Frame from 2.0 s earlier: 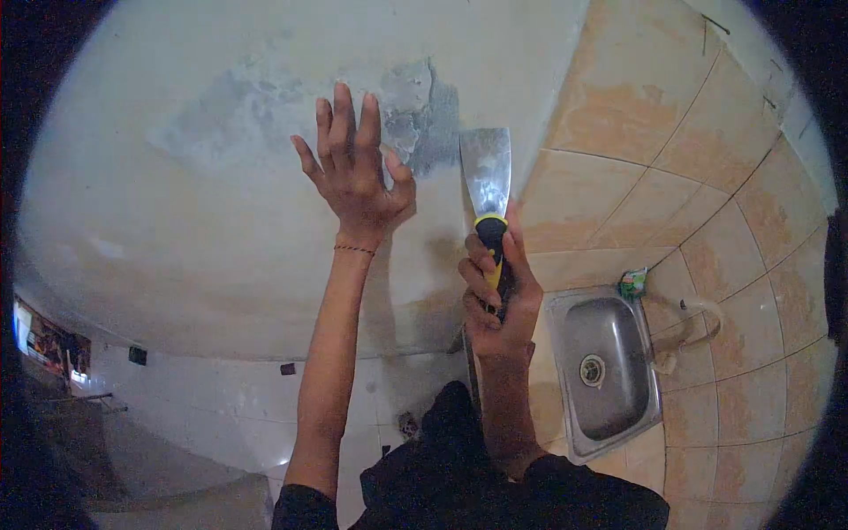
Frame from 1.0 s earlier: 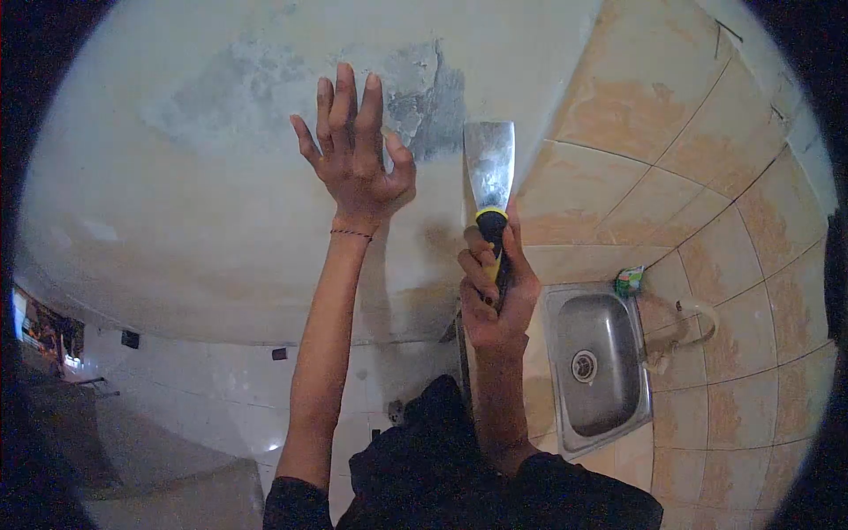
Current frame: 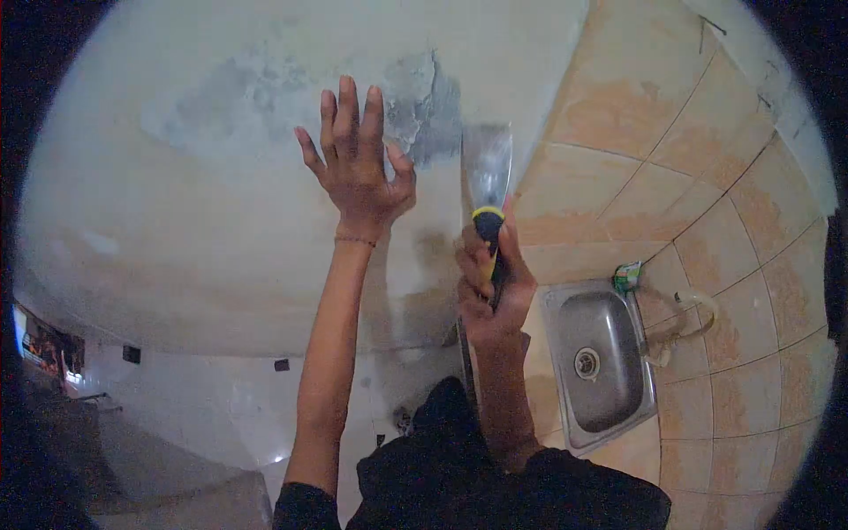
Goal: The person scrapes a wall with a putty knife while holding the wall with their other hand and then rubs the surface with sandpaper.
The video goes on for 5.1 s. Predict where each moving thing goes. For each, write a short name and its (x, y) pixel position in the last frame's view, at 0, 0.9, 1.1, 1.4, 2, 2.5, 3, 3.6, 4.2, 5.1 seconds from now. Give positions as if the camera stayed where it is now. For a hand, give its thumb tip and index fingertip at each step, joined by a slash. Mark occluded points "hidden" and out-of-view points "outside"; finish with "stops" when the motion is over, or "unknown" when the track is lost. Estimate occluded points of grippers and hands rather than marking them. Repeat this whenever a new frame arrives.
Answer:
putty knife with black and yellow handle: (488, 211) (499, 197) (494, 208) (488, 205) (494, 200) (493, 207) (492, 208) (488, 206) (490, 209) (498, 201)

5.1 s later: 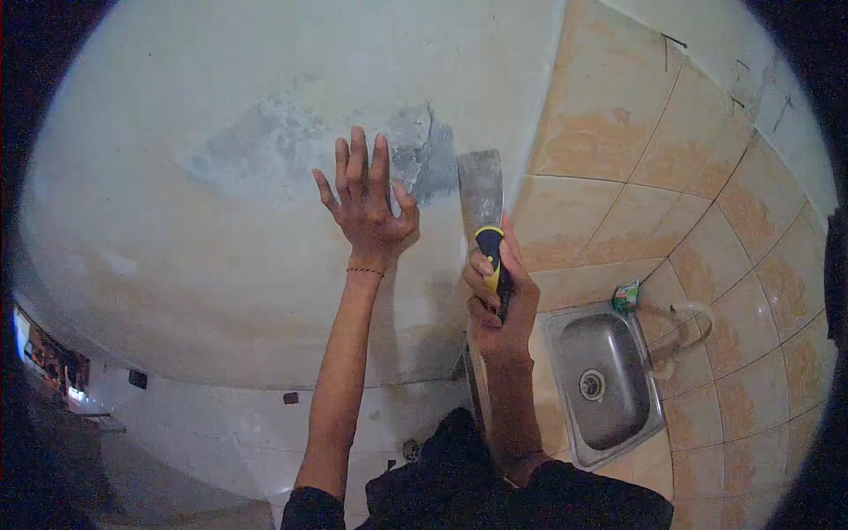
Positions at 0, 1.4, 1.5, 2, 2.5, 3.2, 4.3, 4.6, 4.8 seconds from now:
putty knife with black and yellow handle: (489, 231) (488, 221) (490, 223) (492, 212) (495, 214) (492, 202) (475, 203) (501, 260) (494, 240)
right hand: (509, 245)/(501, 215) (513, 237)/(499, 206) (514, 239)/(500, 207) (516, 229)/(501, 196) (520, 227)/(504, 196) (521, 218)/(501, 187) (503, 212)/(475, 184) (511, 274)/(501, 258) (488, 261)/(504, 232)

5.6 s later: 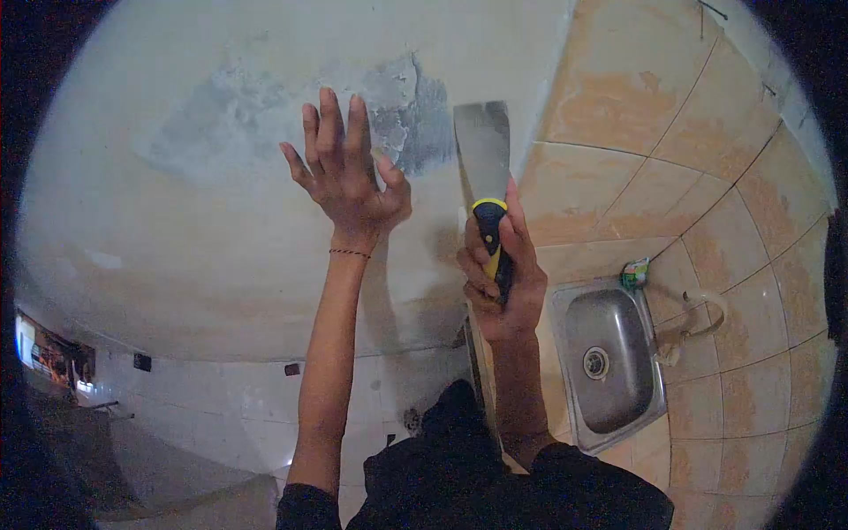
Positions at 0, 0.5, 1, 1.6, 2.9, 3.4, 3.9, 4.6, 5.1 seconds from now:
putty knife with black and yellow handle: (489, 203) (486, 190) (479, 186) (482, 184) (487, 195) (490, 189) (490, 185) (483, 185) (481, 240)
right hand: (515, 219)/(503, 177) (512, 210)/(504, 170) (505, 204)/(496, 163) (509, 206)/(502, 165) (517, 212)/(503, 173) (523, 209)/(503, 169) (522, 207)/(502, 167) (514, 207)/(498, 165) (508, 252)/(484, 224)

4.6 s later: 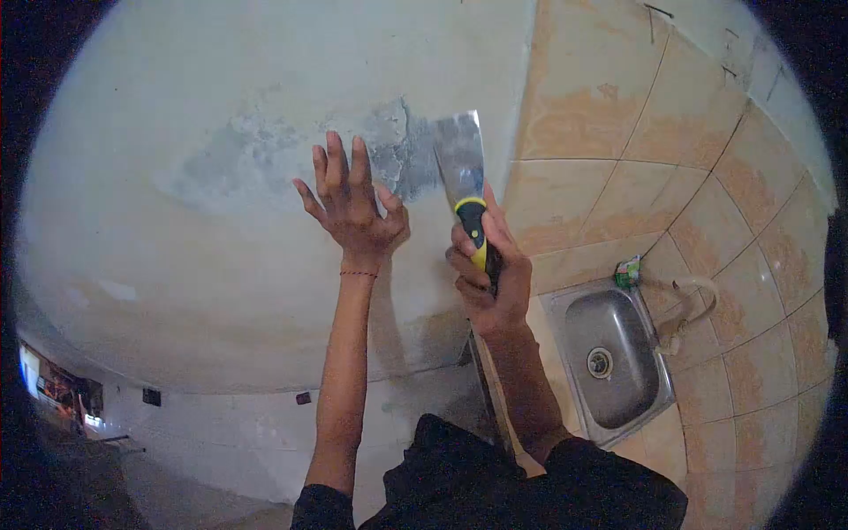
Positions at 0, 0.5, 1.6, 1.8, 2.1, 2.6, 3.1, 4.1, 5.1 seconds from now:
putty knife with black and yellow handle: (469, 203) (473, 252) (478, 241) (481, 236) (500, 244) (475, 216) (481, 212) (477, 214) (476, 200)
right hand: (496, 219)/(480, 185) (497, 259)/(474, 238) (479, 275)/(468, 228) (481, 269)/(471, 223) (490, 276)/(489, 223) (471, 238)/(462, 196) (480, 236)/(468, 190) (474, 239)/(462, 194) (474, 225)/(463, 183)

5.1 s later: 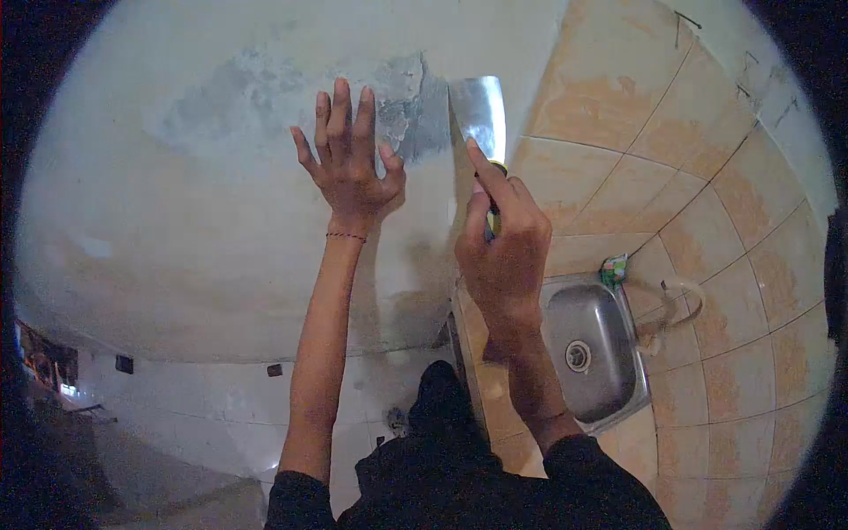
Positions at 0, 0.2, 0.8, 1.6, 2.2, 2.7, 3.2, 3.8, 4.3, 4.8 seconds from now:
putty knife with black and yellow handle: (489, 166) (492, 174) (489, 178) (485, 169) (477, 204) (489, 173) (482, 184) (480, 183) (477, 179) (479, 169)
right hand: (484, 192)/(477, 146) (487, 201)/(478, 156) (481, 202)/(479, 157) (480, 192)/(477, 147) (470, 224)/(474, 185) (517, 181)/(495, 143) (505, 189)/(492, 161) (502, 189)/(490, 161) (501, 190)/(491, 162) (500, 180)/(493, 153)

